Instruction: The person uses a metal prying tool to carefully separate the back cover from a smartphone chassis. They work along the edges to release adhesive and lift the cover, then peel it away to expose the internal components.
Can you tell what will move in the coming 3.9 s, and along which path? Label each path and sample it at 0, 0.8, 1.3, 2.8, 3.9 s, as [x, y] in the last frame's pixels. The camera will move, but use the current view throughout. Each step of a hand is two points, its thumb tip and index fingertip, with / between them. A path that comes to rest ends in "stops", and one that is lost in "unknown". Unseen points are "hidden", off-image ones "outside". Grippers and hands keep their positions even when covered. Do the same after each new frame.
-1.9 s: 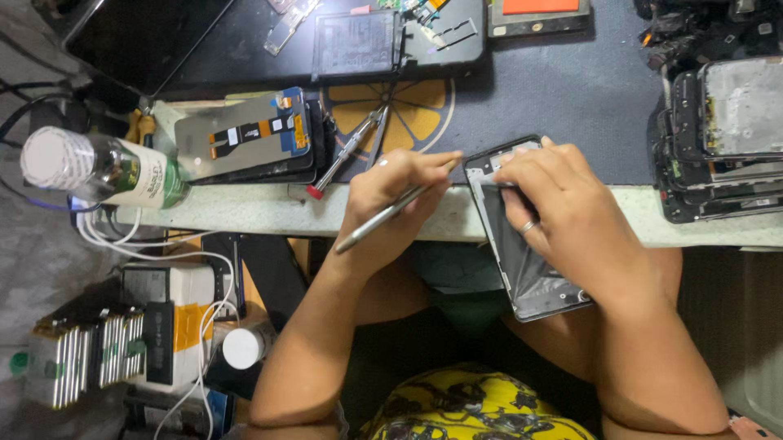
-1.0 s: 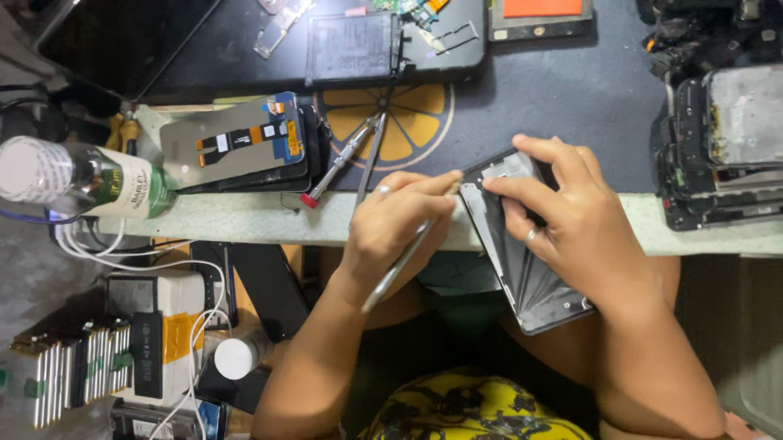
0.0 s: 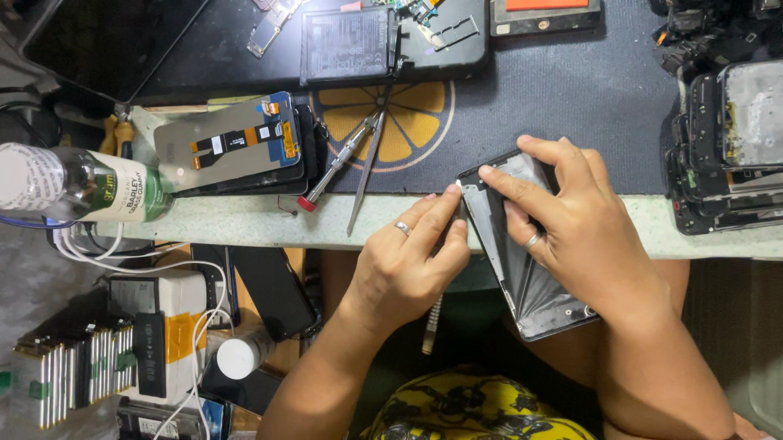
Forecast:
right hand: [508, 212]/[487, 172] [510, 215]/[488, 175] [512, 213]/[491, 175] [516, 219]/[495, 193] [518, 220]/[492, 192]

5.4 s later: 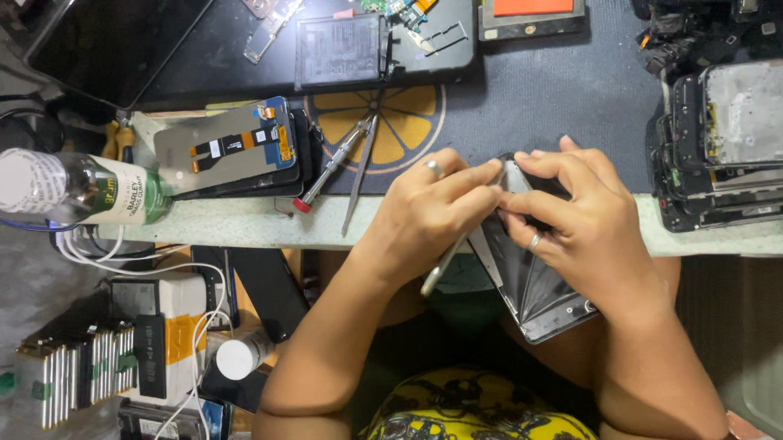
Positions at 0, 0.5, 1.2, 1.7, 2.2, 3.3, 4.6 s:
metal prying tool: [453, 249] [452, 248] [396, 276] [404, 268] [410, 262] [436, 273] [382, 242]
left hand: [484, 210]/[491, 190] [490, 208]/[495, 189] [440, 226]/[425, 228] [443, 227]/[429, 224] [447, 219]/[440, 215] [447, 220]/[434, 236] [437, 207]/[422, 203]
right hand: [507, 213]/[505, 191] [508, 215]/[507, 191] [506, 212]/[500, 189] [509, 213]/[482, 177] [509, 214]/[482, 182] [506, 208]/[487, 173] [508, 211]/[482, 177]

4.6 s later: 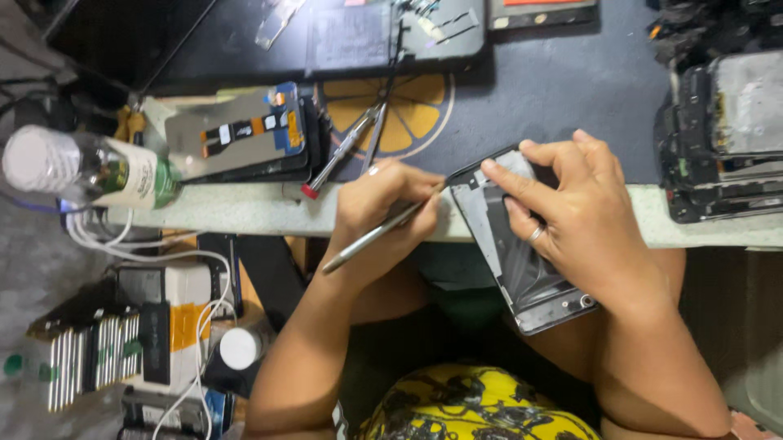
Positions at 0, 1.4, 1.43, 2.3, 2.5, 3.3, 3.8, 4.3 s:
metal prying tool: [384, 227] [404, 256] [408, 265] [434, 286] [434, 284] [428, 274] [411, 269] [421, 269]
smartphone chassis: [525, 238] [532, 237] [534, 236] [517, 247] [520, 239] [527, 216] [537, 217] [540, 219]
black backing film: [530, 269] [537, 264] [540, 263] hidden hidden [515, 238] [516, 236] [518, 228]
left hand: [440, 195]/[425, 189] [448, 209]/[443, 207] [448, 222]/[446, 214] [456, 246]/[452, 237] [459, 245]/[455, 236] [455, 233]/[448, 225] [442, 224]/[437, 213] [440, 221]/[443, 197]
right hand: [510, 202]/[486, 167] [517, 204]/[492, 168] [518, 202]/[494, 168] [476, 201]/[463, 182] [476, 200]/[470, 183] [489, 261]/[502, 196] [485, 246]/[479, 196] [485, 246]/[475, 196]

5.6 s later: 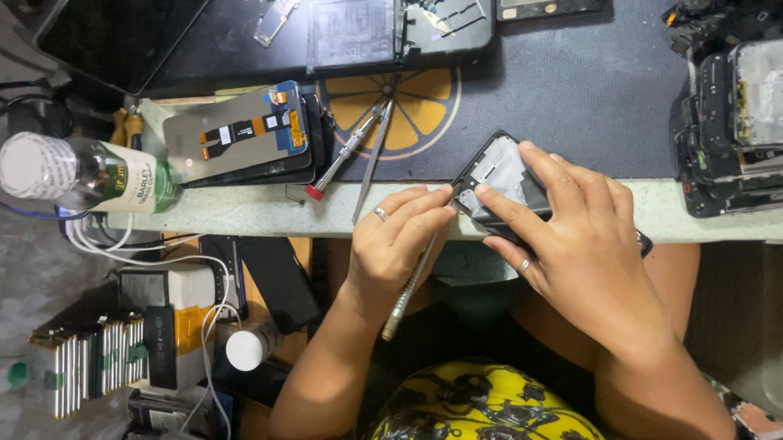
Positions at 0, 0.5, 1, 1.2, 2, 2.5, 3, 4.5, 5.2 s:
metal prying tool: [418, 266] [431, 279] [422, 257] [409, 262] [418, 266] [418, 268] [428, 266] [433, 245] [424, 213]
black backing film: [529, 218] [527, 220] [527, 221] [522, 225] [535, 225] [544, 225] [546, 299] stops
left hand: [444, 216]/[446, 205] [455, 222]/[456, 205] [448, 203]/[453, 193] [451, 209]/[453, 202] [452, 210]/[439, 217] [455, 212]/[443, 214] [453, 215]/[453, 204] [457, 199]/[462, 182] [463, 180]/[451, 176]
right hand: [492, 242]/[483, 189] [490, 243]/[481, 190] [490, 243]/[481, 189] [485, 248]/[485, 188] [475, 190]/[476, 180] [527, 130]/[535, 126] [485, 244]/[491, 181] [489, 243]/[490, 182] [490, 246]/[488, 187]

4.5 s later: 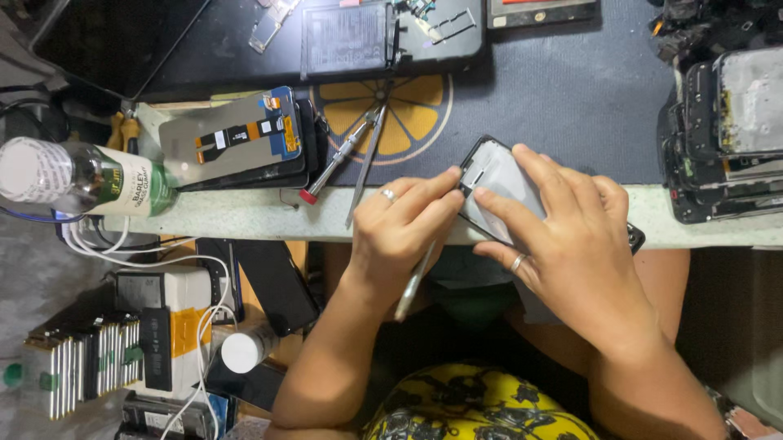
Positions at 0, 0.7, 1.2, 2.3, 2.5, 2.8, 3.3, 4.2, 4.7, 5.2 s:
metal prying tool: [427, 255] [419, 224] [390, 223] [435, 269] [439, 277] [437, 280] [427, 299] [382, 305] [404, 306] [398, 300]
smartphone chassis: [547, 213] [546, 215] [546, 216] [563, 222] [564, 223] [563, 225] [550, 232] [520, 219] [513, 188] [520, 192]
black backing film: [538, 303] [538, 305] hidden [633, 254] [636, 254] [636, 255] [629, 240] [611, 201] [606, 166] [618, 170]
left hand: [451, 210]/[456, 194] [457, 192]/[445, 188] [451, 193]/[436, 189] [456, 230]/[462, 212] [461, 235]/[466, 214] [461, 230]/[467, 212] [452, 249]/[455, 230] [412, 268]/[411, 257] [423, 253]/[421, 242] [425, 250]/[426, 239]
right hand: [482, 253]/[483, 194] [483, 257]/[481, 198] [493, 259]/[485, 210] [494, 258]/[471, 216] [498, 261]/[474, 219] [494, 262]/[478, 207] [495, 276]/[469, 231] [494, 284]/[453, 255] [484, 269]/[474, 239] [483, 273]/[477, 242]

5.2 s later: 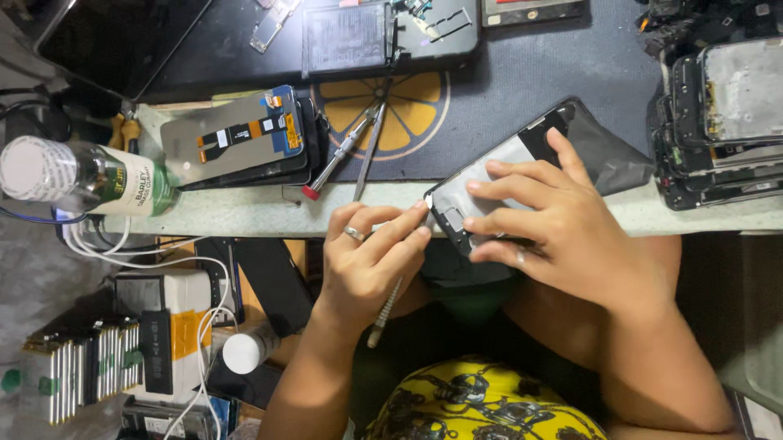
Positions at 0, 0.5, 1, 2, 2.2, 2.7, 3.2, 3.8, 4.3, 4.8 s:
metal prying tool: [396, 288] [412, 278] [424, 273] [406, 284] [462, 228] [424, 267] [361, 319] [360, 321] [367, 296] [415, 314]
smartphone chassis: [514, 178] [522, 177] [518, 178] [505, 185] [501, 187] [505, 186] [491, 193] [498, 186] [492, 185] [501, 187]
black backing film: [608, 153] [611, 156] [591, 150] [587, 154] [584, 155] [585, 156] [568, 166] [579, 166] [572, 151] [608, 113]
left hand: [422, 239]/[423, 227] [439, 240]/[438, 221] [454, 234]/[454, 210] [431, 244]/[437, 220] [486, 191]/[490, 172] [450, 235]/[455, 205] [395, 270]/[385, 268] [395, 273]/[376, 276] [386, 257]/[367, 259] [456, 263]/[435, 263]
right hand: [480, 260]/[473, 230] [468, 237]/[481, 229] [473, 256]/[478, 246] [469, 257]/[471, 237] [472, 263]/[470, 248] [470, 261]/[475, 244] [449, 254]/[449, 227] [429, 221]/[424, 216] [443, 199]/[449, 187] [469, 241]/[447, 215]

